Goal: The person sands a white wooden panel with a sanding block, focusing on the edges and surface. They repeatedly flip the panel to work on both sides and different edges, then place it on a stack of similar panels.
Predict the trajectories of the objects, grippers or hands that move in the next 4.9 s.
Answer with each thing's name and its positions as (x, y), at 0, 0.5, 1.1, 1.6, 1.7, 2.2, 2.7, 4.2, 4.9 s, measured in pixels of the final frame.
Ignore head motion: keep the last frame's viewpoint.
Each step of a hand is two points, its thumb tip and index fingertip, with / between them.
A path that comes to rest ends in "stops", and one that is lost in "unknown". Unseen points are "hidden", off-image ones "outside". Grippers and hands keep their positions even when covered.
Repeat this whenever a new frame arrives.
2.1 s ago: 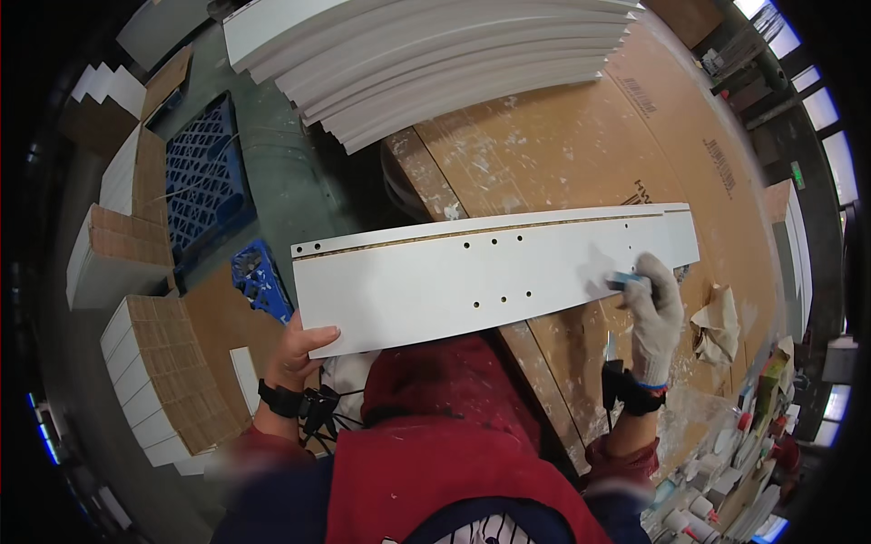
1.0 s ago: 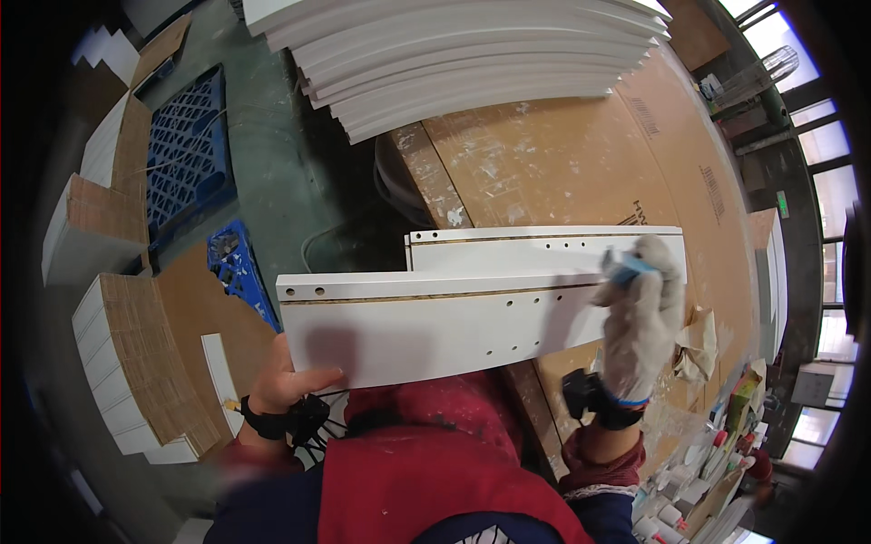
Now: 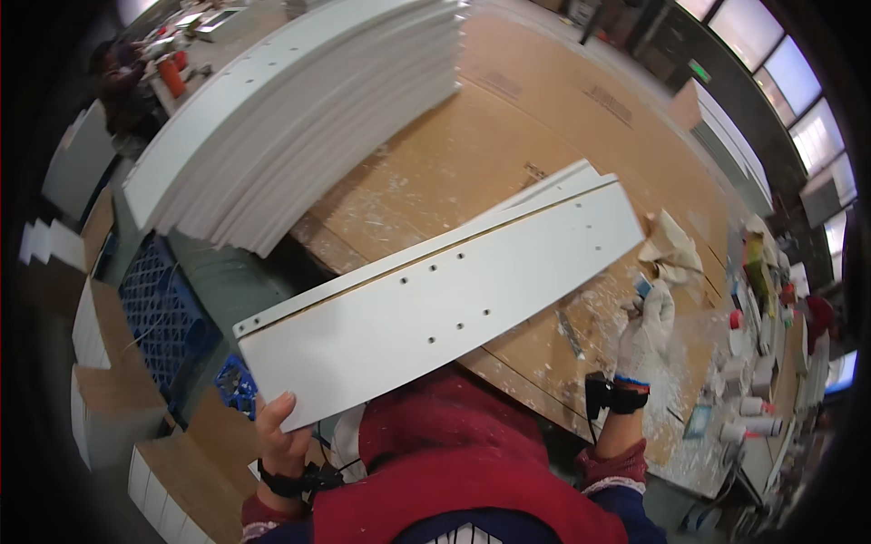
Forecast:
white wooden panel: (446, 296) (414, 170) (508, 251) (484, 293) (479, 292) (458, 280) (466, 285) (483, 273) (474, 293)
small blue sanding block: (641, 288) (592, 295) (594, 299) stops
thin metal scraper blade: (569, 333) (569, 333) (569, 333) (569, 333) (569, 333) (569, 333) (569, 333) hidden (504, 256)
left hand: (286, 398)/(292, 352) (255, 324)/(265, 272) (367, 398)/(373, 357) (378, 398)/(402, 388) (377, 401)/(400, 394) (302, 361)/(312, 348) (287, 359)/(312, 347) (321, 382)/(322, 361) (303, 390)/(311, 374)
right hand: (658, 291)/(656, 283) (613, 287)/(605, 284) (638, 229)/(571, 192) (562, 251)/(540, 234) (548, 244)/(532, 232) (503, 277)/(500, 265) (532, 352)/(521, 348) (438, 288)/(438, 281) (527, 266)/(527, 265)

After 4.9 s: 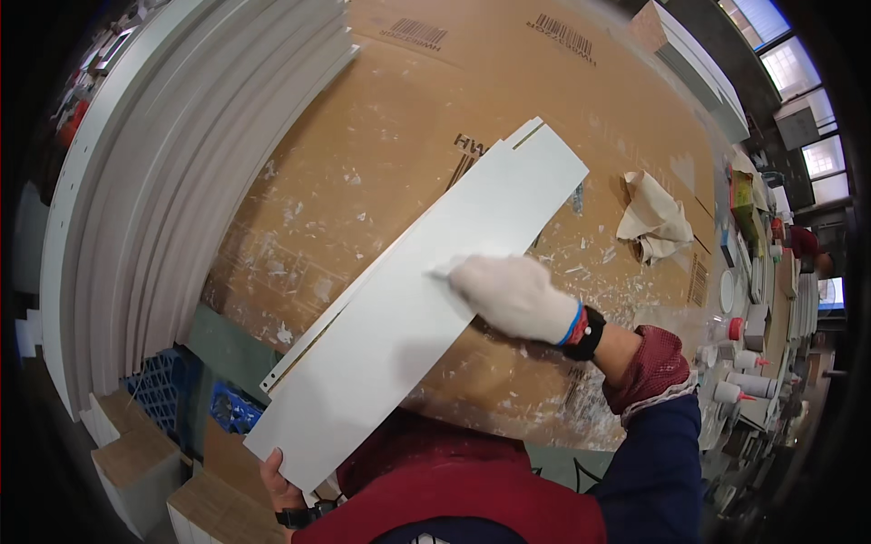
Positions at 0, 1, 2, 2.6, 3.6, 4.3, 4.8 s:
white wooden panel: (422, 292) (426, 282) (368, 346) (371, 338) (367, 332) (380, 323) (362, 347)
thin metal scraper blade: (438, 275) hidden hidden (454, 260) (334, 325) (242, 375) (301, 356)
left hand: (275, 449)/(278, 424) (270, 446)/(274, 422) (246, 413)/(284, 380) (248, 428)/(285, 390) (258, 419)/(286, 387) (259, 416)/(279, 396) (258, 422)/(278, 401)
right hand: (469, 282)/(470, 278) (486, 182)/(479, 177) (347, 312)/(355, 302) (463, 274)/(477, 265) (352, 338)/(364, 330) (262, 390)/(267, 379) (318, 373)/(324, 365)

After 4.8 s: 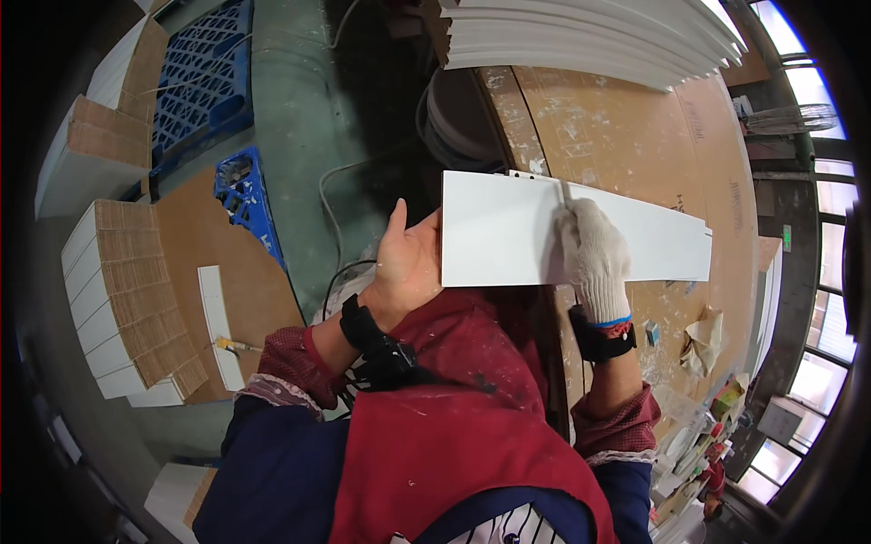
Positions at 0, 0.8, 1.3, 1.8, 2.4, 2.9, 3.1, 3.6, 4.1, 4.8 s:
white wooden panel: (561, 234) (585, 238) (618, 241) (647, 214) (613, 176) outside outside outside stops
white wooden panel: (528, 175) (528, 175) (528, 175) (528, 175) (528, 175) (528, 175) (528, 175) (528, 175) (625, 241) (615, 229)
thin metal scraper blade: (565, 193) (693, 262) (671, 310) (677, 318) stops
left hand: (402, 195)/(468, 199) (392, 212)/(389, 155) (430, 224)/(463, 213) (443, 228)/(458, 209) (472, 136)/(497, 139) outside unknown
right hand: (552, 216)/(558, 216) (688, 269)/(690, 275) (676, 314)/(676, 314) (639, 286)/(626, 274) (658, 208)/(639, 207) (742, 40)/(727, 47) outside (706, 148)/(683, 163) (664, 323)/(653, 326) (598, 289)/(628, 259)

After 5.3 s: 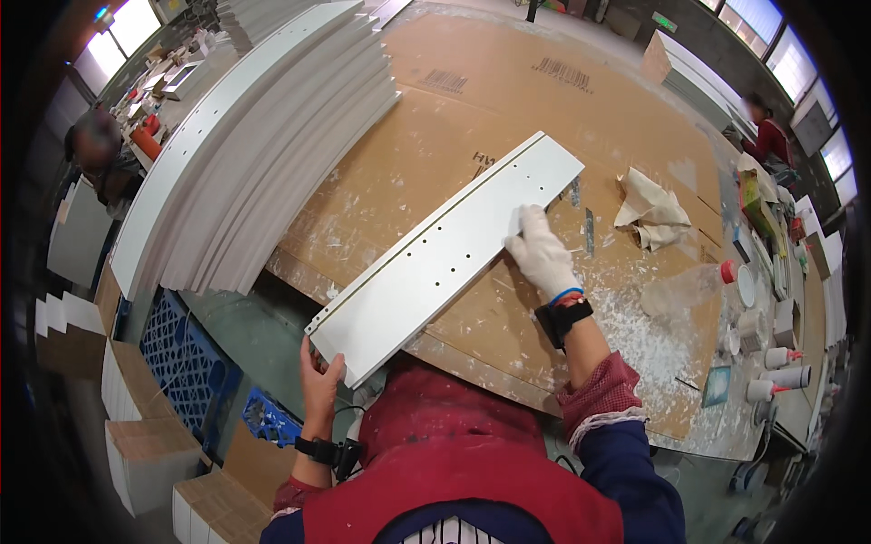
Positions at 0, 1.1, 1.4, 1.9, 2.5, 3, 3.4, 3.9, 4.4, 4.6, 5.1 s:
white wooden panel: (440, 252) (449, 259) (440, 271) (426, 260) (430, 250) (419, 247) (421, 239) (382, 299) (388, 289) (388, 301) (373, 322)
crumpled beige cloth: (651, 209) (651, 209) (651, 209) (651, 209) (632, 190) (428, 263) (528, 138) (498, 180) (328, 379) (424, 234) (404, 280)
left hand: (339, 358)/(309, 335) (350, 371)/(328, 346) (333, 373)/(325, 357) (317, 381)/(317, 371) (338, 379)/(333, 366) (338, 384)/(329, 371) (340, 381)/(327, 367) (359, 370)/(358, 357) (370, 376)/(360, 348) (370, 385)/(367, 358) (362, 388)/(362, 363)
right hand: (513, 239)/(525, 209) (569, 158)/(579, 144) (560, 166)/(567, 164) (603, 195)/(618, 180) (614, 188)/(615, 186) (440, 272)/(421, 262) (528, 155)/(529, 149) (472, 179)/(480, 170) (332, 372)/(315, 353) (401, 240)/(395, 237) (379, 280)/(372, 275)

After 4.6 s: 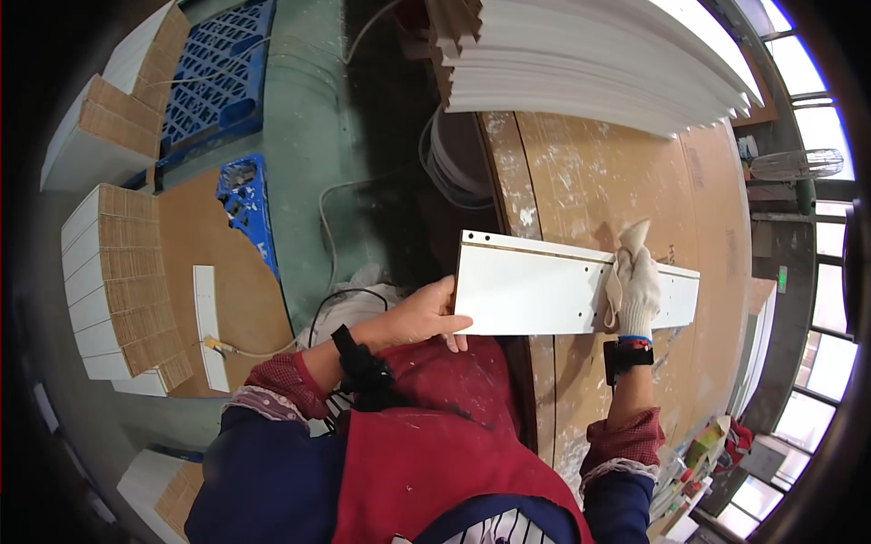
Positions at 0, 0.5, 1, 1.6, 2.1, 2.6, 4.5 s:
white wooden panel: (578, 290) (554, 292) (587, 288) (568, 286) (582, 298) (580, 303) (475, 266)
small blue sanding block: (630, 378) (630, 378) (630, 378) (629, 376) (628, 374) (619, 376) (651, 361)
crumpled beige cloth: (626, 265) (574, 270) (447, 356) (628, 331) (684, 332) stops
left hand: (469, 320)/(481, 288) (463, 318)/(475, 291) (423, 256)/(454, 281) (477, 307)/(485, 301) (462, 314)/(465, 307) (467, 329)/(474, 319) (302, 242)/(322, 241)
right hand: (615, 251)/(611, 241) (576, 258)/(570, 243) (474, 362)/(470, 327) (629, 335)/(627, 314) (638, 376)/(646, 371) (620, 379)/(624, 372) (649, 360)/(650, 354)

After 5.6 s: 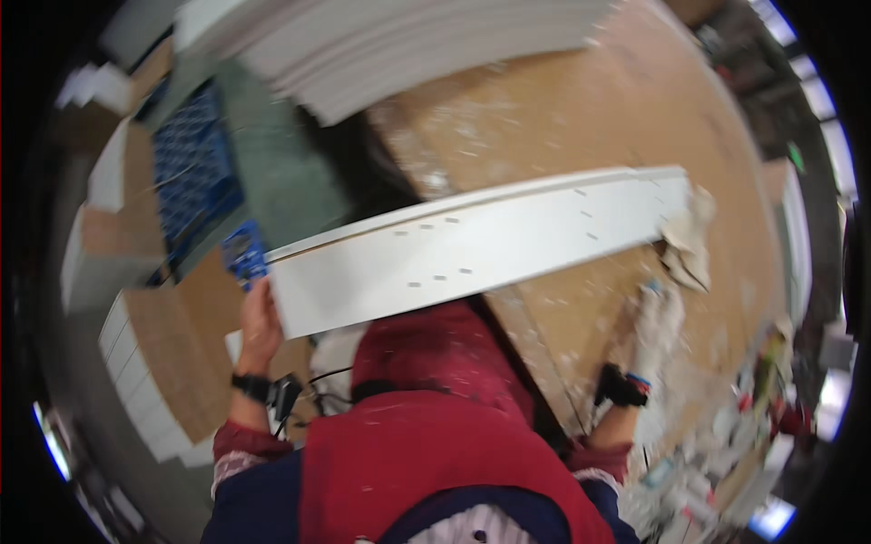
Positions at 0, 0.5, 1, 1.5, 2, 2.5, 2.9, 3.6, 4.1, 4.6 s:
white wooden panel: (456, 249) (458, 252) (462, 253) (471, 240) (471, 244) (436, 263) (476, 251) (468, 203) (490, 221) (510, 214)
small blue sanding block: (651, 288) (647, 278) (535, 261) (309, 236) (301, 247) (349, 207) (616, 315) (622, 352) stops
crumpled beige cloth: (687, 241) (687, 241) (687, 241) (687, 241) (687, 241) (687, 241) (687, 241) (687, 241) (685, 221) (477, 257)
left hand: (268, 279)/(280, 266) (315, 291)/(313, 268) (337, 302)/(340, 265) (353, 305)/(353, 260) (354, 305)/(354, 262) (331, 299)/(325, 264) (352, 306)/(371, 290) (308, 297)/(322, 268) (320, 290)/(333, 273) (324, 296)/(332, 270)
right hand: (653, 295)/(670, 287) (652, 279)/(656, 289) (667, 263)/(664, 269) (315, 242)/(300, 214) (307, 250)/(289, 230) (356, 213)/(348, 183) (630, 293)/(624, 281) (634, 341)/(642, 332) (682, 242)/(704, 235) (515, 257)/(501, 229)

